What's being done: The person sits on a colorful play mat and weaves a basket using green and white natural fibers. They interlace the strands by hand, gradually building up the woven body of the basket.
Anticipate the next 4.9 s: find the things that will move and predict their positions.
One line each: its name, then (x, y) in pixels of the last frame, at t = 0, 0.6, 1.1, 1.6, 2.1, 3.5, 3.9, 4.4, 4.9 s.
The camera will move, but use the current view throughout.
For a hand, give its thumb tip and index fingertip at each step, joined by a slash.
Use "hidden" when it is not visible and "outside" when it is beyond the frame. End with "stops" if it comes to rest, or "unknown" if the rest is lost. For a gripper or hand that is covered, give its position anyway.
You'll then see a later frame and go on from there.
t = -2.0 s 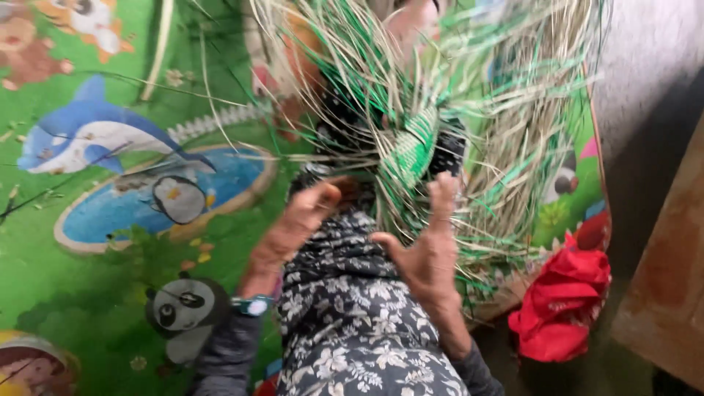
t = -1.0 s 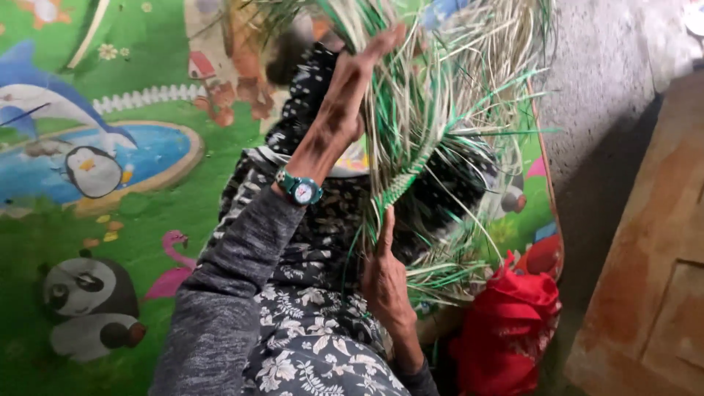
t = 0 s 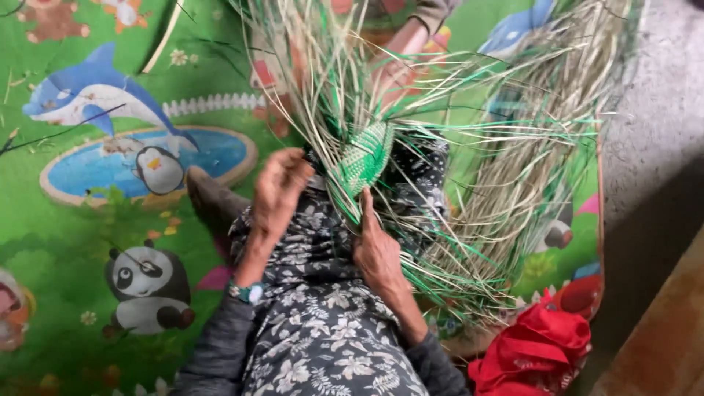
partly woven green and white basket: (366, 155) (363, 165) (378, 166) (377, 166) (375, 161) (377, 157) (378, 153) (385, 152) (385, 156)
left hand: (309, 168)/(301, 153) (339, 178)/(339, 185) (351, 172)/(344, 188) (365, 169)/(358, 173) (363, 174)/(349, 173) (364, 168)/(359, 171) (363, 171)/(355, 168) (362, 169)/(353, 160) (364, 171)/(362, 183)
right hand: (360, 239)/(366, 185) (345, 246)/(362, 198) (370, 204)/(361, 220) (369, 203)/(368, 218) (359, 194)/(364, 209) (363, 189)/(366, 190) (372, 175)/(358, 153) (364, 172)/(367, 164) (355, 173)/(357, 175)

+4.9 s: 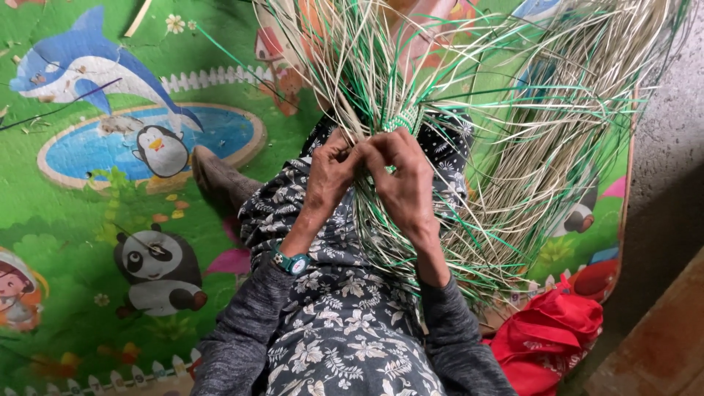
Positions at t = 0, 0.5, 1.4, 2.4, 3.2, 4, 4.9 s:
partly woven green and white basket: (396, 128) (386, 141) (384, 138) (375, 147) (376, 149) (373, 149) (379, 139)
left hand: (373, 145)/(371, 158) (331, 149)/(332, 143) (349, 154)/(348, 162) (357, 154)/(358, 154) (361, 155)/(362, 152) (355, 160)/(359, 153) (354, 154)/(355, 158)
right hand: (363, 148)/(366, 149) (269, 269)/(264, 258) (394, 173)/(401, 175) (374, 154)/(373, 134) (360, 147)/(352, 143) (360, 144)/(349, 142) (359, 165)/(348, 160)

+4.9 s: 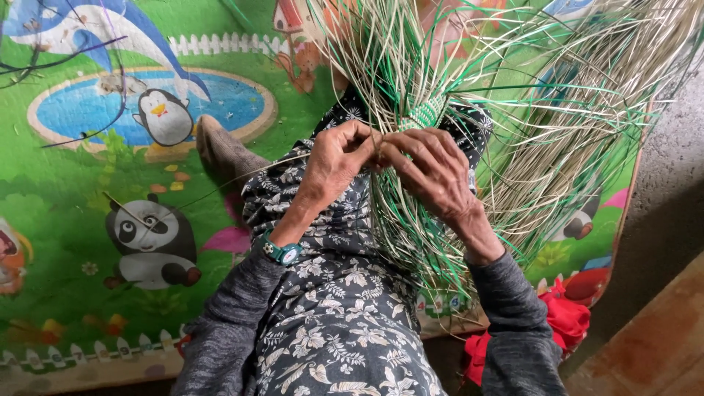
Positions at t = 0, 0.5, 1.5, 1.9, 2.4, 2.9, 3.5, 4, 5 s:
partly woven green and white basket: (414, 126) (412, 132) (416, 136) (424, 130) (420, 134) (430, 132) stops
left hand: (384, 140)/(383, 144) (389, 157)/(390, 156) (389, 154)/(392, 150) (392, 149)/(394, 145) (395, 145)/(394, 145) (396, 160)/(397, 160) (400, 148)/(402, 155) (402, 156)/(404, 150) (402, 151)/(409, 152)
right hand: (391, 152)/(381, 146) (408, 142)/(396, 127) (395, 144)/(398, 135) (394, 152)/(399, 134) (406, 167)/(399, 163) (407, 144)/(414, 133) (429, 155)/(418, 152) (424, 148)/(424, 141) (410, 157)/(414, 150)

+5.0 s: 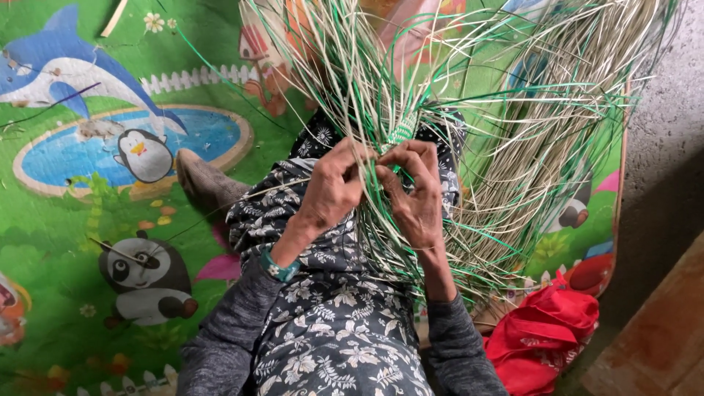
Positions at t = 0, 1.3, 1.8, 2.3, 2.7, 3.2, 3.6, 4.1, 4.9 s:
partly woven green and white basket: (396, 141) (398, 137) (399, 139) (390, 143) (376, 141) (373, 137) (379, 134) (379, 140) (375, 133)
left hand: (372, 163)/(379, 163) (397, 153)/(374, 105) (378, 145)/(371, 111) (331, 45)/(334, 39) (312, 31)/(274, 29) (356, 150)/(326, 146) (369, 152)/(358, 151) (349, 144)/(349, 145) (352, 144)/(335, 128)
right hand: (377, 168)/(381, 161) (369, 201)/(381, 181) (350, 184)/(365, 170) (423, 201)/(424, 200) (460, 236)/(523, 225) (377, 213)/(382, 200) (346, 211)/(378, 159) (417, 248)/(426, 226) (355, 151)/(351, 138)

